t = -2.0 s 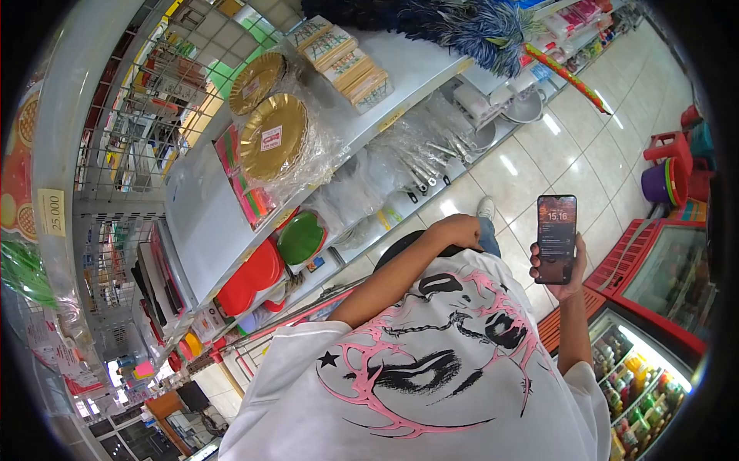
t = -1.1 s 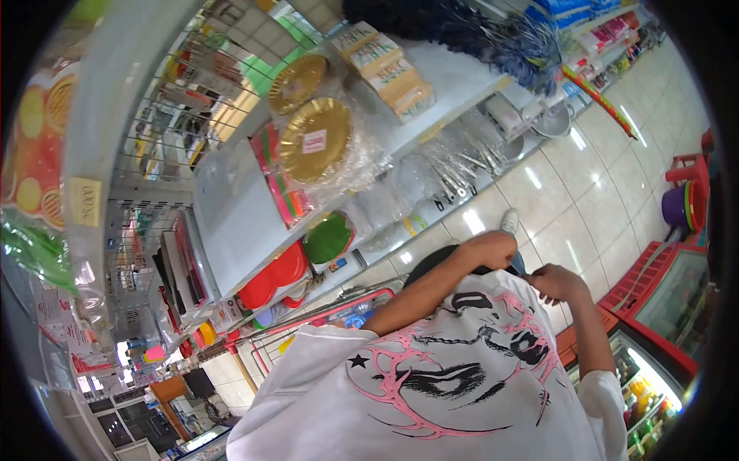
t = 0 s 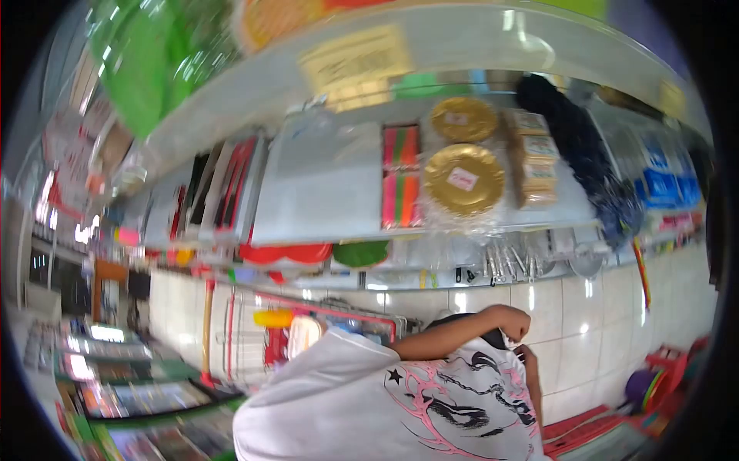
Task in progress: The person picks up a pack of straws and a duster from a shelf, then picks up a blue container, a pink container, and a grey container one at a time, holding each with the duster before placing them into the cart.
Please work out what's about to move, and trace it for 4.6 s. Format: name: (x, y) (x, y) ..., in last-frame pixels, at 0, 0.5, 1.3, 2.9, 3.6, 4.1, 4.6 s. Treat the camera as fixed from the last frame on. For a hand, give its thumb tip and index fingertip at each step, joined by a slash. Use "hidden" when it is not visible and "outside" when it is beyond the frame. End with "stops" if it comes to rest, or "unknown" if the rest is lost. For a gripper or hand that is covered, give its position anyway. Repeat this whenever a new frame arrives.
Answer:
pack of colorful straws: hidden (311, 356) (329, 350) (437, 379) (365, 360) (331, 348) (340, 346)
left hand: (515, 342)/(514, 341) (359, 328)/(363, 325) (351, 355)/(337, 351) (439, 378)/(433, 356) (371, 361)/(363, 344) (336, 345)/(331, 327) (334, 346)/(346, 326)
right hand: (509, 359)/(515, 356) (562, 305)/(560, 298) (613, 224)/(628, 211) unknown

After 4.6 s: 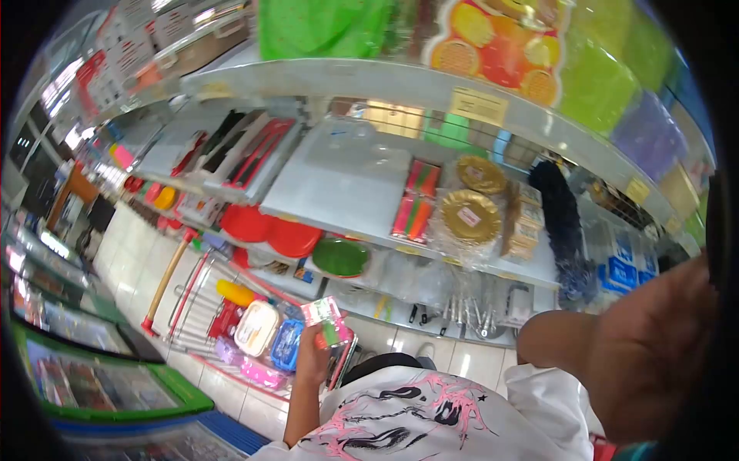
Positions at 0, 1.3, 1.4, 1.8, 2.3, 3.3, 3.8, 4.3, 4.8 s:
pack of colorful straws: (327, 322) (351, 300) (348, 325) (338, 336) (337, 329) hidden hidden (329, 307) hidden
blue fluffy duster: (563, 230) (383, 340) (396, 307) (382, 313) (382, 310) (363, 336) (362, 341) (349, 351) (357, 350)
left hand: (317, 322)/(330, 309) (327, 310)/(344, 294) (318, 318)/(334, 302) (306, 322)/(325, 304) (302, 326)/(317, 309) (312, 327)/(333, 316) (286, 324)/(311, 300) (298, 320)/(319, 300) (315, 324)/(324, 305)

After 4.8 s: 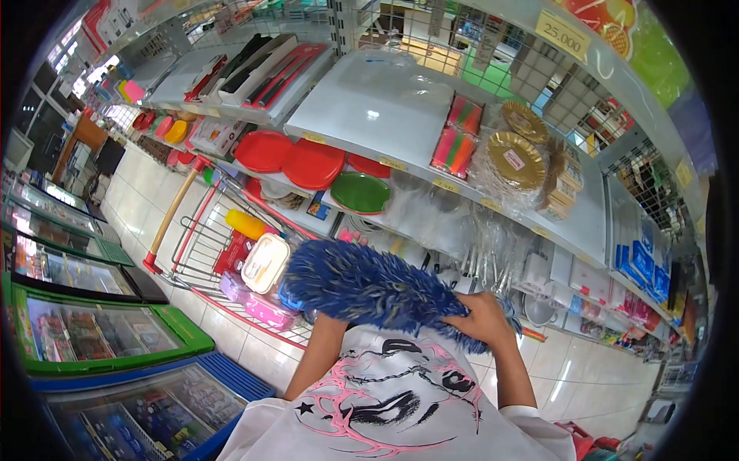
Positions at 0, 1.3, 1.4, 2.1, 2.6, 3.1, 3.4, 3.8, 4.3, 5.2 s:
blue fluffy duster: (383, 290) (612, 288) (611, 277) (605, 263) (601, 268) (590, 274) (591, 275) hidden hidden hidden
blue plastic lunch container: (288, 295) (288, 295) (288, 295) (288, 295) (288, 295) (288, 295) (288, 295) (288, 295) (288, 295) (301, 276)
left hand: (338, 257)/(350, 236) (479, 113)/(484, 101) (467, 121)/(476, 111) (459, 118)/(472, 111) (462, 165)/(473, 149) (465, 165)/(474, 148) (462, 166)/(472, 150) (293, 252)/(299, 266) (273, 287)/(271, 282) (311, 292)/(283, 274)
right hand: (448, 319)/(453, 301) (585, 329)/(580, 326) (585, 319)/(580, 317) (583, 304)/(577, 301) (578, 307)/(572, 305) (568, 313)/(564, 310) (568, 314)/(563, 311) unknown

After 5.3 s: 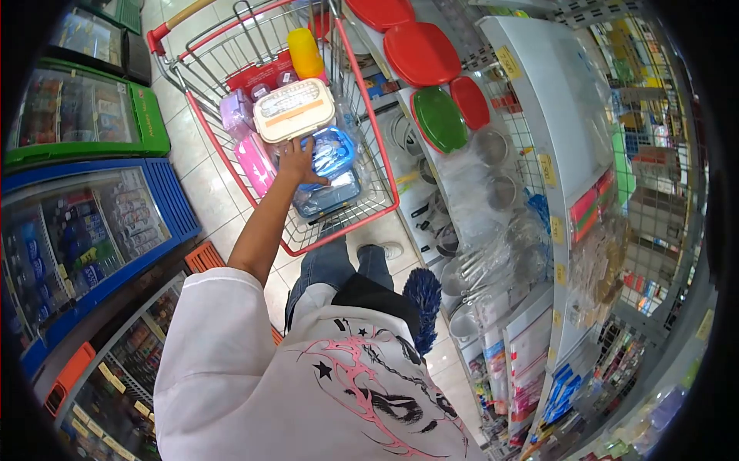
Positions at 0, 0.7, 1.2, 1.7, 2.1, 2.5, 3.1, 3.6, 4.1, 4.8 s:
blue fluffy duster: hidden (464, 243) (462, 197) (490, 310) (492, 374) (449, 368) (453, 392) (440, 363) (401, 329) (394, 353)
blue plastic lunch container: (327, 154) (346, 182) (379, 233) (397, 323) (380, 336) (373, 361) (375, 360) (326, 330) (287, 311) (292, 298)
left hand: (326, 186)/(308, 137) (356, 208)/(314, 165) (368, 286)/(334, 223) (342, 332)/(396, 308) (334, 349)/(384, 335) (332, 374)/(377, 357) (338, 376)/(379, 359) (275, 328)/(322, 317) (234, 308)/(279, 300) (249, 286)/(292, 291)

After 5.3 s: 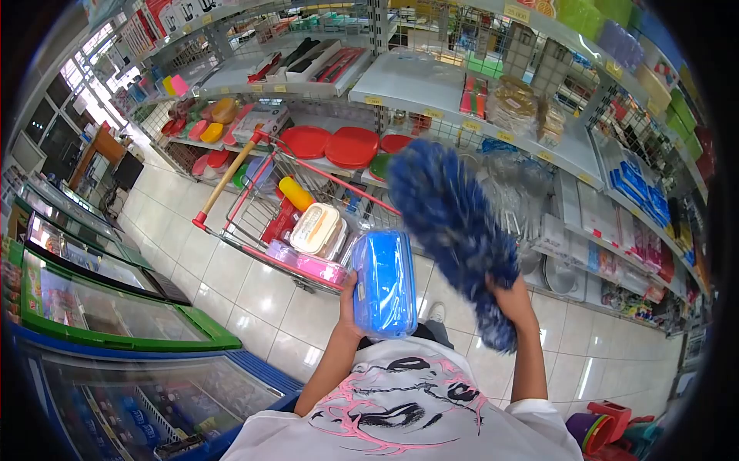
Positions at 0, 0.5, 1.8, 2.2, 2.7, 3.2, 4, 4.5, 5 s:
blue fluffy duster: (454, 233) (440, 228) (403, 316) (460, 241) (468, 222) (486, 184) (511, 202) (517, 185) (500, 195)
blue plastic lunch container: (385, 284) (384, 290) (381, 258) (382, 279) (407, 270) (445, 238) (464, 256) (457, 251) (453, 261)
left hand: (354, 273)/(379, 269) (352, 278)/(374, 274) (376, 292)/(384, 275) (362, 288)/(383, 277) (365, 258)/(395, 250) (432, 222)/(440, 215) (444, 223)/(455, 221) (435, 239)/(432, 233) (425, 212)/(435, 210)
right hand: (481, 284)/(487, 272) (468, 275)/(474, 266) (465, 341)/(474, 326) (482, 275)/(484, 272) (485, 253)/(489, 254) (517, 213)/(500, 223) (554, 222)/(550, 215) (552, 205)/(548, 200) (540, 212)/(533, 208)

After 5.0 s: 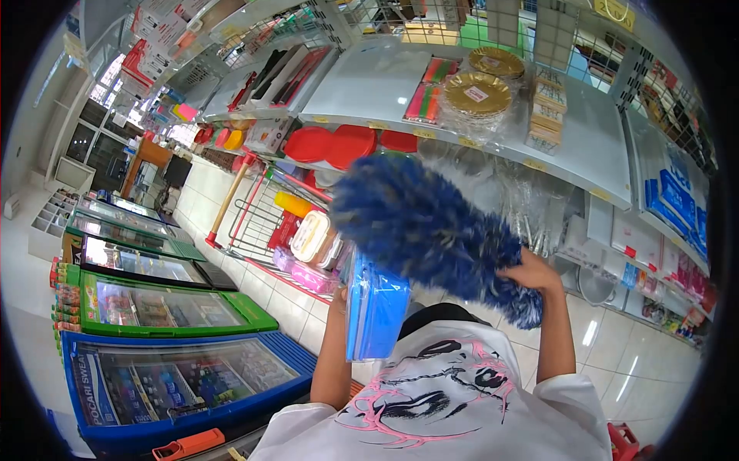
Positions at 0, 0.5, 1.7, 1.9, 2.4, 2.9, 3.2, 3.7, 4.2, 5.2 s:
blue fluffy duster: (436, 236) (476, 219) (424, 251) (445, 214) (442, 211) (451, 194) (414, 223) (467, 207) (410, 256) (452, 200)
blue plastic lunch container: (376, 305) (384, 254) (380, 291) (396, 261) (403, 260) (414, 238) (376, 264) (379, 249) (361, 275) (391, 255)
left hand: (341, 257)/(370, 246) (351, 252)/(379, 242) (356, 259)/(384, 249) (362, 258)/(390, 250) (369, 253)/(397, 248) (382, 231)/(403, 223) (340, 254)/(378, 233) (344, 262)/(374, 244) (339, 258)/(369, 237) (393, 268)/(369, 244)
right hand: (490, 264)/(493, 250) (499, 254)/(506, 249) (481, 278)/(491, 259) (479, 245)/(492, 240) (476, 251)/(483, 242) (467, 236)/(466, 231) (462, 276)/(475, 250) (488, 245)/(498, 235) (465, 276)/(474, 258) (481, 242)/(486, 226)

